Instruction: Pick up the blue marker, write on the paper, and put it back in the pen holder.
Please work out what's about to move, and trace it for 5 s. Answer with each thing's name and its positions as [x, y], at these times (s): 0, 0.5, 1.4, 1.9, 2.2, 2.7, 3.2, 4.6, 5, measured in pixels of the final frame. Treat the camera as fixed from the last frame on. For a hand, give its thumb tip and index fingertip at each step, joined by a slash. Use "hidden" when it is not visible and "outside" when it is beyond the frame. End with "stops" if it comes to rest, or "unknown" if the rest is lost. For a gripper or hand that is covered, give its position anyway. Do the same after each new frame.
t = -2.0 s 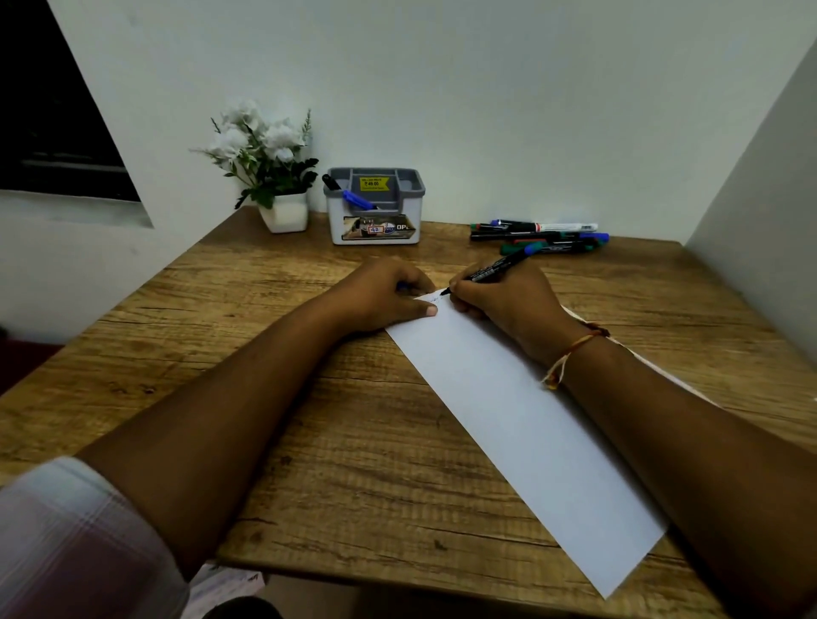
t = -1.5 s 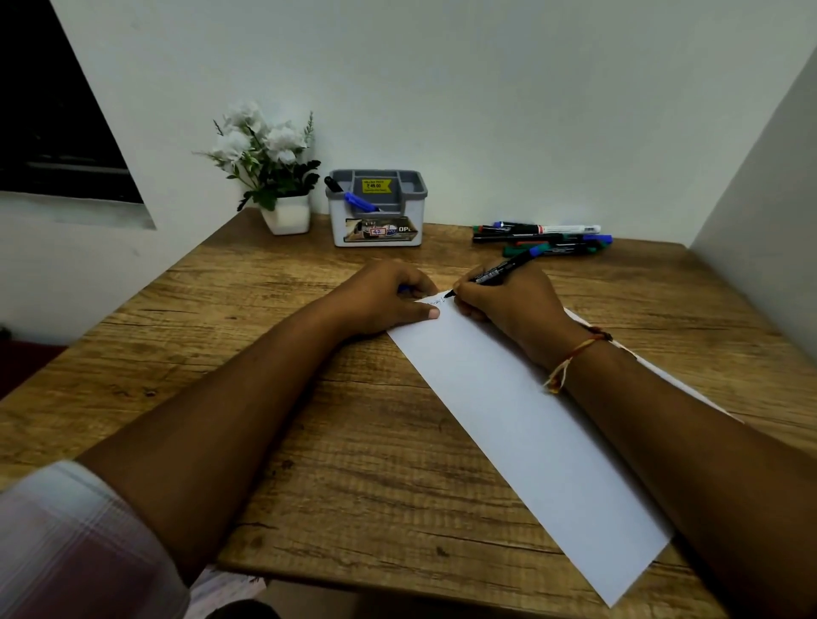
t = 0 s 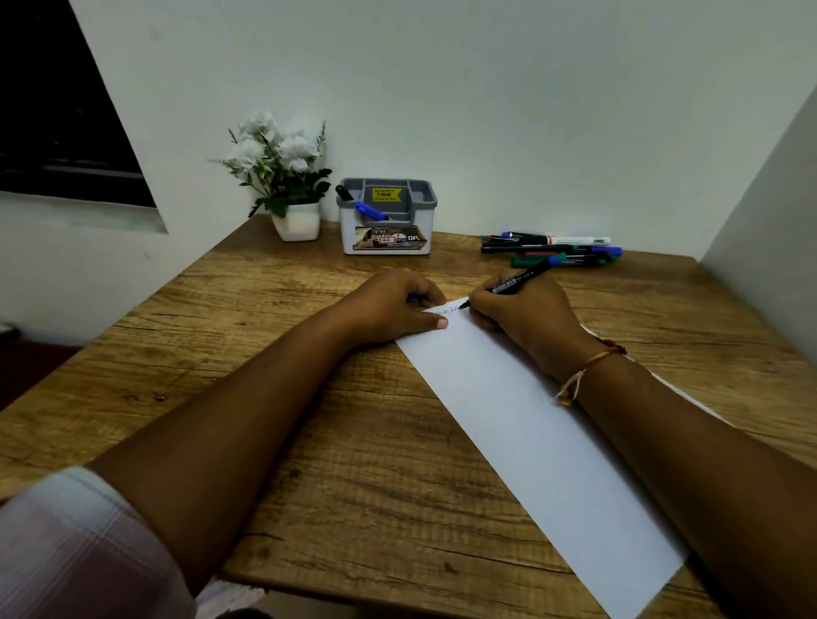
blue marker: [513, 281] [515, 280] [517, 279] [519, 277] [521, 278] [522, 277] [523, 277] [532, 267] [523, 255]
blue marker cap: hidden hidden [411, 298] [412, 298] [412, 298] [411, 299] [412, 299] [403, 266] [405, 238]
left hand: [445, 320]/[449, 301] [444, 320]/[448, 300] [445, 319]/[448, 297] [444, 320]/[448, 300] [444, 321]/[448, 303] [443, 320]/[447, 301] [443, 321]/[447, 301] [417, 269]/[418, 249] [418, 238]/[416, 231]
right hand: [479, 299]/[482, 312] [484, 301]/[482, 315] [487, 297]/[487, 316] [487, 295]/[487, 313] [486, 296]/[487, 313] [489, 293]/[487, 312] [491, 293]/[491, 313] [498, 263]/[491, 262] [499, 249]/[493, 241]

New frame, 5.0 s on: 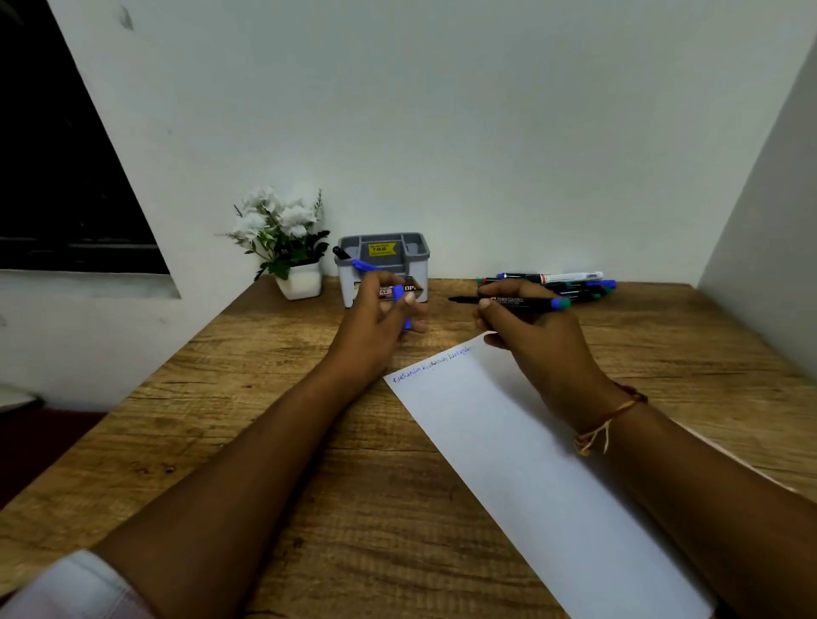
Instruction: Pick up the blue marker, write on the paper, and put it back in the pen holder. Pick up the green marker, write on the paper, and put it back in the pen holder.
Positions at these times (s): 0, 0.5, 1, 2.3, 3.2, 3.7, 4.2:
blue marker: [511, 303] [458, 333] [454, 334] [412, 242] stops
green marker: [553, 300] [553, 300] [553, 300] [553, 300] [554, 298] [549, 307] [503, 284]
blue marker cap: [398, 294] [400, 312] [420, 313] [413, 244] stops
green marker cap: [521, 302] [521, 302] [521, 302] [521, 302] [521, 302] [523, 314] [470, 269]
left hand: [411, 292]/[408, 285] [392, 289]/[402, 298] [407, 288]/[421, 309] [400, 234]/[405, 229] [429, 331]/[428, 324] [434, 326]/[435, 328] [443, 296]/[442, 298]
right hand: [488, 298]/[480, 291] [451, 337]/[433, 308] [451, 339]/[435, 310] [458, 345]/[458, 309] [526, 317]/[532, 308] [534, 315]/[529, 310] [485, 282]/[484, 274]

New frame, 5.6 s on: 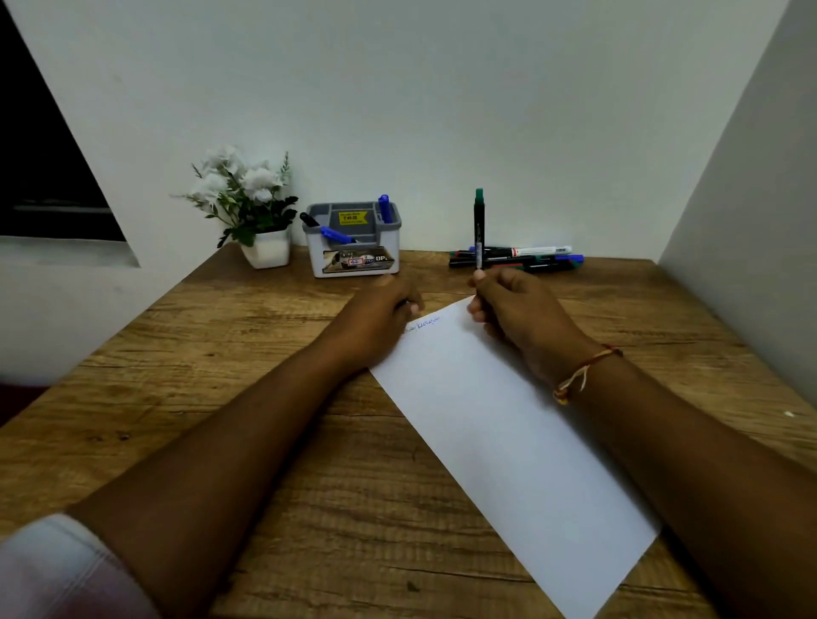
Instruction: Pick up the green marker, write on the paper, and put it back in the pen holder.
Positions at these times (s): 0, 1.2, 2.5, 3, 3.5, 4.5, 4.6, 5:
green marker: [480, 243] [491, 287] [492, 287] [494, 286] [496, 286] [500, 284] stops
left hand: [414, 305]/[420, 310] [438, 332]/[431, 306] stops
right hand: [476, 270]/[470, 288] [465, 305]/[465, 325] [469, 305]/[473, 325] [469, 305]/[470, 323] [472, 306]/[471, 323] [476, 301]/[476, 321] [475, 293]/[474, 314] [474, 296]/[473, 311]

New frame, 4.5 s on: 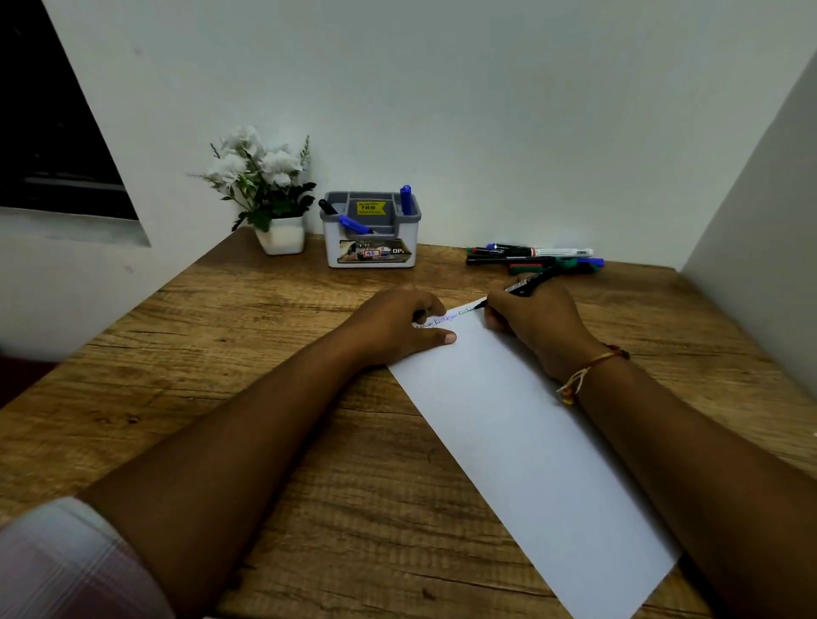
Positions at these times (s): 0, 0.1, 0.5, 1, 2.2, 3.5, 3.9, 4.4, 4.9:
green marker: [523, 285] [532, 282] [529, 286] [529, 287] [534, 285] [539, 279] [535, 269] [450, 307] [449, 308]
green marker cap: [420, 315] [421, 315] [420, 316] [420, 315] [420, 316] [413, 299] [398, 265] [386, 279] [390, 281]
left hand: [453, 334]/[446, 309] [454, 334]/[447, 309] [454, 334]/[446, 310] [453, 333]/[447, 308] [454, 333]/[447, 308] [449, 316]/[428, 281] [420, 254]/[413, 257] [382, 242]/[397, 256] [385, 248]/[399, 261]
right hand: [495, 300]/[494, 321] [495, 292]/[492, 313] [494, 295]/[491, 310] [495, 295]/[496, 317] [503, 294]/[503, 316] [503, 282]/[504, 282] [513, 258]/[509, 262] [444, 308]/[419, 276] [445, 307]/[419, 273]

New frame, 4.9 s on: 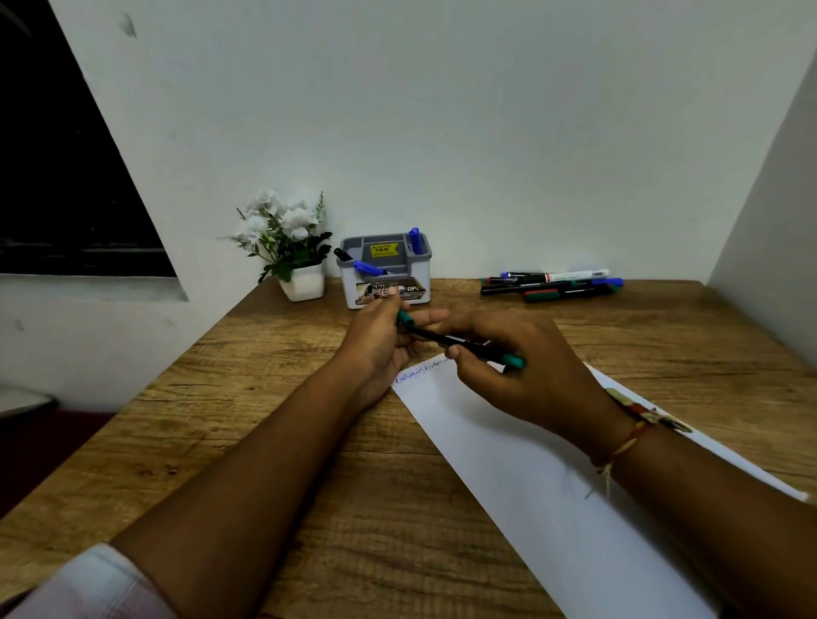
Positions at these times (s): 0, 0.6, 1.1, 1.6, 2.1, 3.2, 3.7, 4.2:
green marker: [462, 343] [460, 343] [462, 339] [463, 332] [346, 227] [349, 249] stops
green marker: [569, 294] [569, 294] [569, 294] [569, 294] [569, 294] [569, 294] [578, 295] [572, 310]
green marker cap: [405, 320] [410, 322] [425, 323] [427, 316] [314, 218] [348, 247] stops
green marker cap: [540, 296] [540, 296] [540, 296] [540, 296] [540, 296] [540, 296] [540, 296] [543, 314]
left hand: [396, 290]/[412, 300] [402, 286]/[417, 304] [411, 278]/[446, 313] [420, 294]/[440, 306] [319, 211]/[296, 207] [427, 318]/[426, 312] [436, 327]/[437, 320] [443, 326]/[442, 323]
right hand: [456, 345]/[427, 315] [455, 348]/[430, 312] [454, 344]/[459, 338] [456, 340]/[459, 331] [477, 333]/[484, 299] [479, 342]/[482, 322] [551, 305]/[557, 291] [560, 309]/[557, 305]

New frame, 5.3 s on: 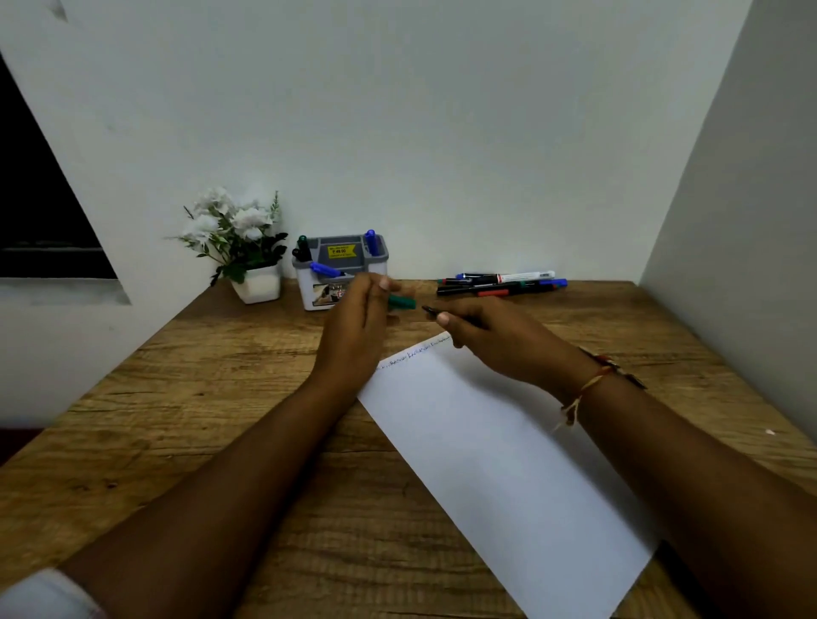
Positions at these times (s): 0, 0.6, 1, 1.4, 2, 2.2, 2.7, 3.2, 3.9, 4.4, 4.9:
green marker: [466, 319] [509, 315] [497, 301] [500, 311] [496, 316] [498, 315] [499, 314] [500, 315] [502, 314] stops
white sheet of paper: [514, 440] [514, 440] [508, 454] [492, 468] stops
left hand: [382, 278]/[398, 287] [407, 322]/[408, 331] [434, 364]/[427, 341] stops
right hand: [440, 317]/[442, 333] [475, 306]/[474, 311] [460, 302]/[452, 329] [471, 323]/[470, 338] [468, 336]/[465, 350] [468, 335]/[467, 351] [472, 335]/[472, 351] [473, 335]/[475, 350] [473, 334]/[478, 350] [474, 332]/[478, 351] [478, 330]/[479, 350]

